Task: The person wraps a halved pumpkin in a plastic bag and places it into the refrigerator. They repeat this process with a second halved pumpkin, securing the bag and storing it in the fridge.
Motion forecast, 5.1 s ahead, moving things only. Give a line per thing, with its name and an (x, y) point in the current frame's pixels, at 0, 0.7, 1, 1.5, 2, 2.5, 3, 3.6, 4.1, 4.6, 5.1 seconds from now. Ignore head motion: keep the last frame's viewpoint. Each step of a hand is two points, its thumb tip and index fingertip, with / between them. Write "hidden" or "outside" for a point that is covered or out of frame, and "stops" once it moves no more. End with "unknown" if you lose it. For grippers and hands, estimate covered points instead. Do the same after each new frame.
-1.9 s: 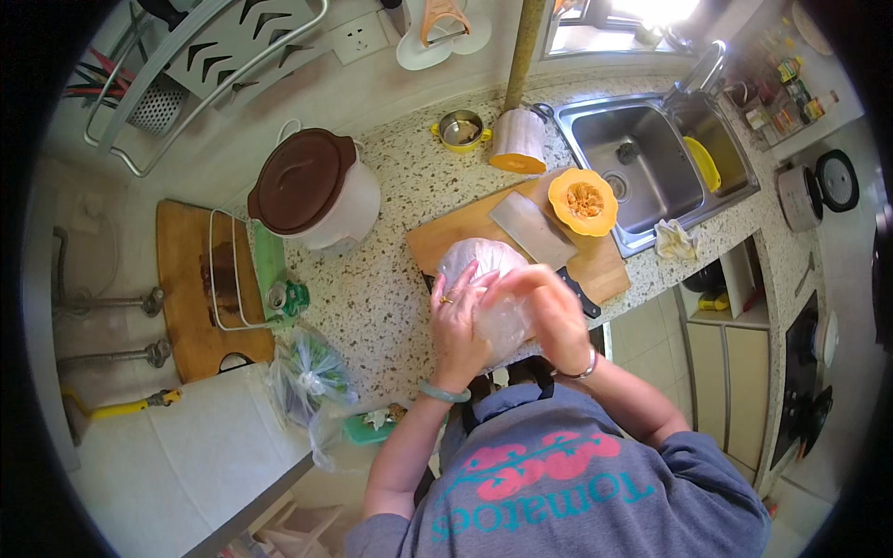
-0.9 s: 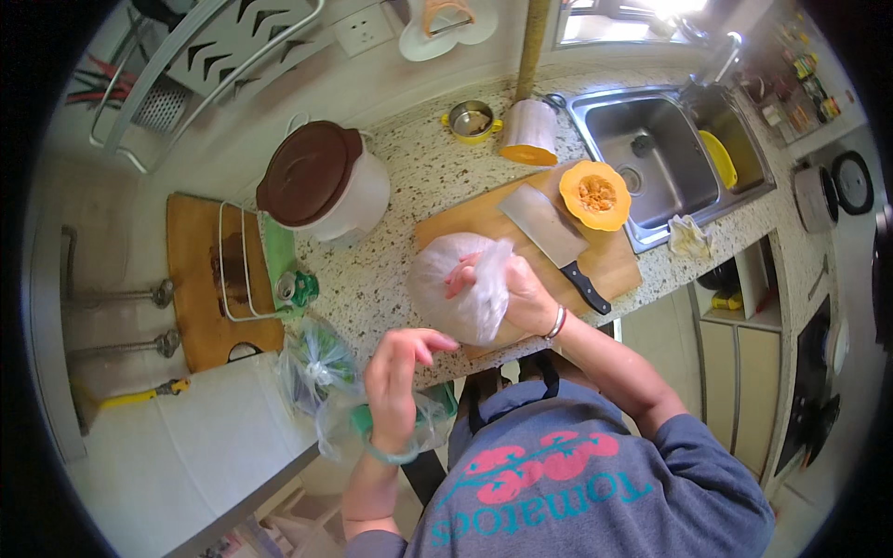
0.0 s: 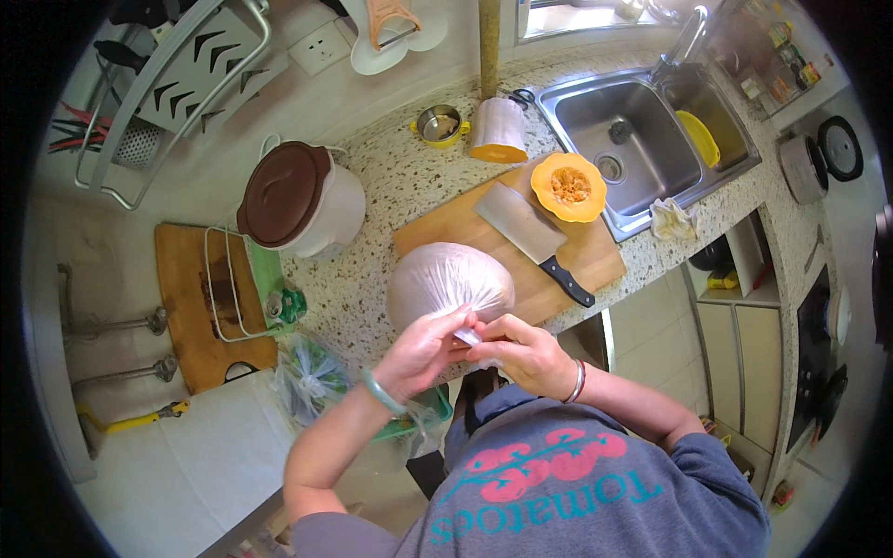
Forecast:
halved pumpkin in clear plastic bag: (449, 286) (471, 291) (459, 306) (438, 306) (443, 311) (442, 316) (432, 311) (445, 304) (468, 300) stops
left hand: (461, 308)/(477, 326) (440, 332)/(429, 331) (432, 333)/(425, 327) (419, 326)/(415, 317) (418, 324)/(426, 315) (409, 334)/(414, 328) (404, 329)/(403, 320) (426, 342)/(411, 327) (479, 341)/(466, 321) (492, 337)/(483, 323) (495, 336)/(488, 325)
right hand: (491, 363)/(478, 352) (462, 348)/(456, 344) (450, 344)/(448, 339) (444, 314)/(441, 309) (428, 296)/(425, 286) (421, 293)/(408, 277) (427, 321)/(431, 315) (431, 337)/(437, 327) (483, 339)/(485, 328) (498, 341)/(500, 323) (497, 346)/(500, 327)

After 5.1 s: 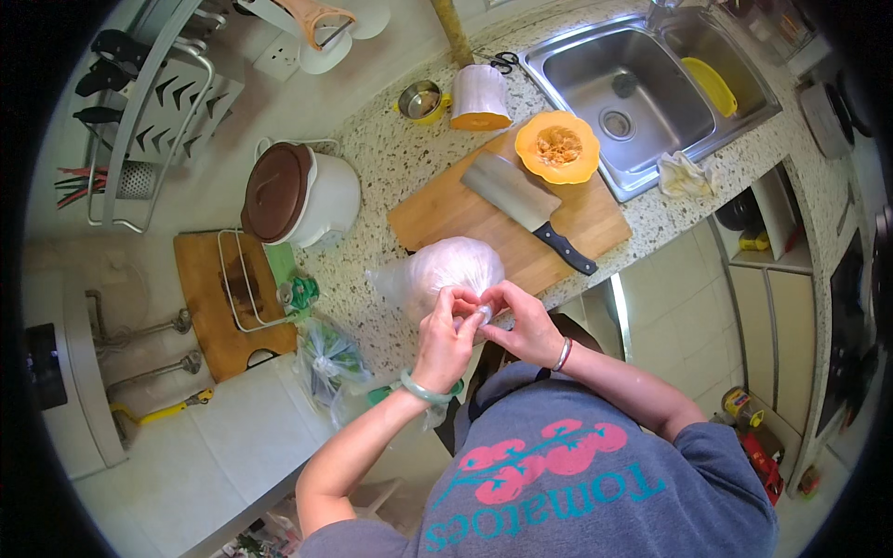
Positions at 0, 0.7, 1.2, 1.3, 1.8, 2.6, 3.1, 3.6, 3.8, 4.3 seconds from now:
halved pumpkin in clear plastic bag: (453, 276) (453, 286) (445, 285) (450, 291) (458, 286) (477, 275) (477, 280) (471, 273) (470, 277) (484, 276)
left hand: (479, 311)/(471, 300) (487, 313)/(505, 316) (489, 340)/(483, 347) (501, 346)/(493, 350) (482, 305)/(522, 308) (426, 300)/(446, 291) (449, 307)/(400, 276) (445, 304)/(399, 263) (407, 284)/(413, 256) (428, 253)/(446, 242)
right hand: (482, 322)/(484, 302) (539, 333)/(536, 338) (451, 321)/(455, 343) (468, 327)/(469, 342) (502, 320)/(512, 326) (499, 242)/(489, 240) (515, 227)/(489, 230) (509, 218)/(483, 224) (489, 216)/(471, 221) (466, 216)/(471, 215)

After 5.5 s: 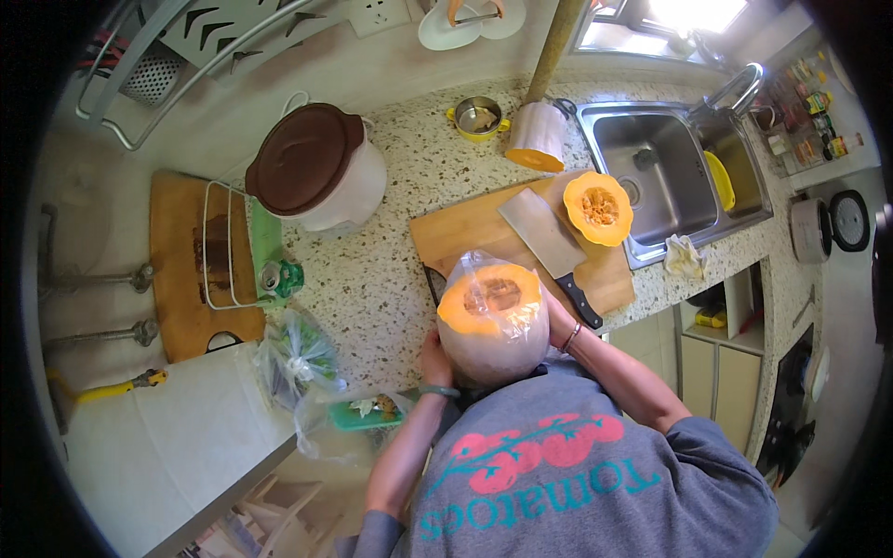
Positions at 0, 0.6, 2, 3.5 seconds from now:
halved pumpkin in clear plastic bag: (493, 318) (465, 296) (487, 338) (495, 310)
left hand: (451, 331)/(450, 323) (465, 356)/(478, 344) (418, 336)/(434, 343) (501, 304)/(499, 255)
right hand: (533, 272)/(503, 280) (492, 349)/(510, 290) (498, 342)/(471, 290) (471, 307)/(468, 279)

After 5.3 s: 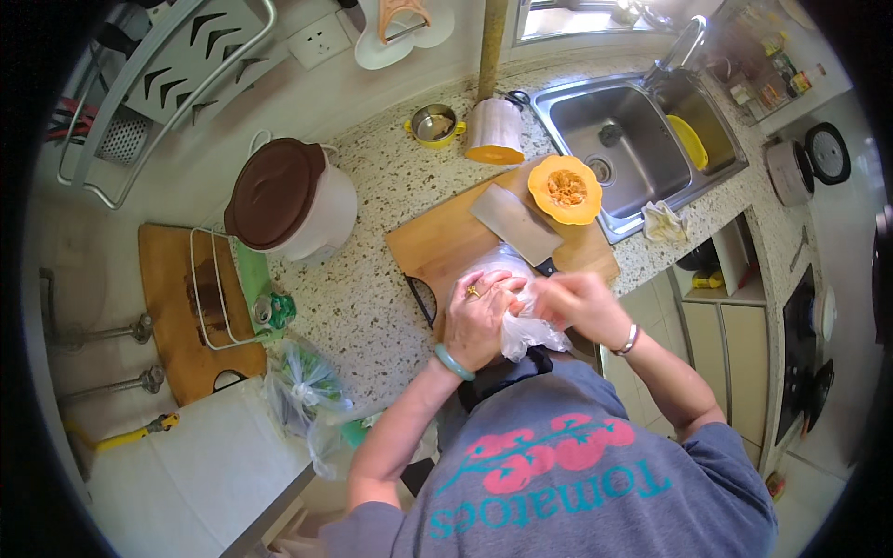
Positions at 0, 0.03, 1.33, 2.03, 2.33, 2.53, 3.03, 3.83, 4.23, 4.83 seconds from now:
halved pumpkin in clear plastic bag: (505, 296) (507, 297) (491, 296) (487, 287) (478, 286) (480, 287) (482, 286) (469, 284) stops
left hand: (522, 311)/(517, 301) (521, 312)/(518, 298) (476, 318)/(465, 320) (453, 282)/(450, 277) (448, 280)/(449, 272) (445, 284)/(453, 277) (444, 282)/(460, 264) (446, 280)/(450, 269) (452, 275)/(447, 253) (453, 282)/(444, 259)
right hand: (535, 277)/(535, 309) (526, 289)/(527, 323) (469, 350)/(479, 348) (469, 285)/(476, 282) (471, 270)/(476, 265) (466, 265)/(466, 260) (455, 256)/(454, 240) (466, 276)/(472, 267) (461, 282)/(470, 274) (467, 280)/(475, 265)

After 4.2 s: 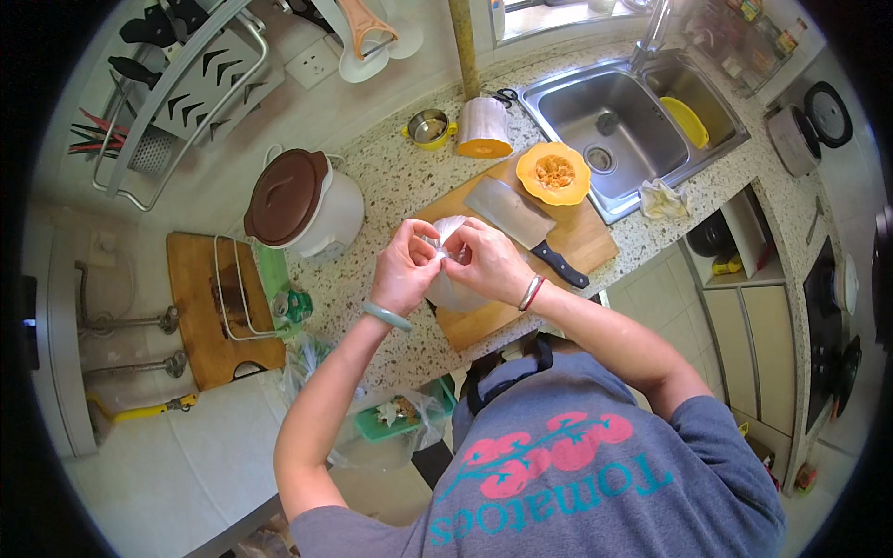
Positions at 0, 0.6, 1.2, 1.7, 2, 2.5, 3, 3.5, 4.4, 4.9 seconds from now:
halved pumpkin in clear plastic bag: (459, 265) (457, 264) (460, 262) (457, 259) (458, 260) (459, 261) (462, 261) (463, 264) (457, 348) (383, 532)
left hand: (441, 259)/(434, 238) (440, 263)/(434, 245) (443, 266)/(435, 247) (457, 277)/(454, 247) (455, 271)/(449, 251) (454, 272)/(451, 251) (454, 271)/(455, 253) (409, 214)/(434, 214) (476, 454)/(420, 443) unknown
right hand: (448, 263)/(457, 256) (453, 260)/(459, 246) (455, 269)/(467, 264) (456, 265)/(465, 265) (457, 267)/(465, 265) (463, 270)/(470, 269) (464, 269)/(471, 272) (510, 297)/(510, 299) (511, 260)/(468, 275) (401, 532)/(368, 477)

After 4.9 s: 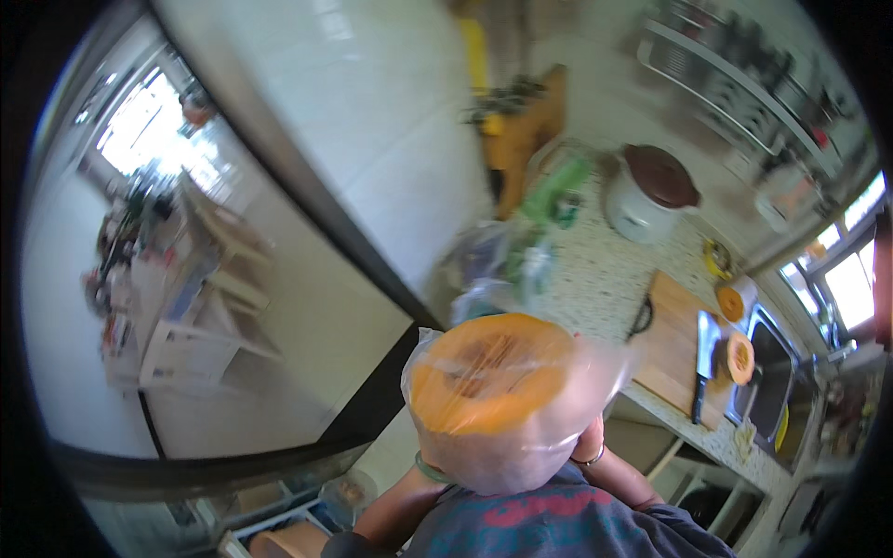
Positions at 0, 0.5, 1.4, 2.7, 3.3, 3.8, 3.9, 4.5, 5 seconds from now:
halved pumpkin in clear plastic bag: (502, 400) (269, 399) (252, 252) hidden hidden hidden (260, 144) (299, 87) (288, 99)
refrigerator door with shelves: hidden (175, 198) (175, 198) (322, 123) (450, 293) (170, 197) stops
right hand: (583, 414)/(562, 351) (291, 369)/(299, 340) (271, 211)/(269, 216) (296, 260)/(298, 253) (320, 350)/(329, 348) (224, 201)/(246, 198) (228, 176)/(249, 172) (286, 98)/(314, 95) (269, 106)/(295, 98)

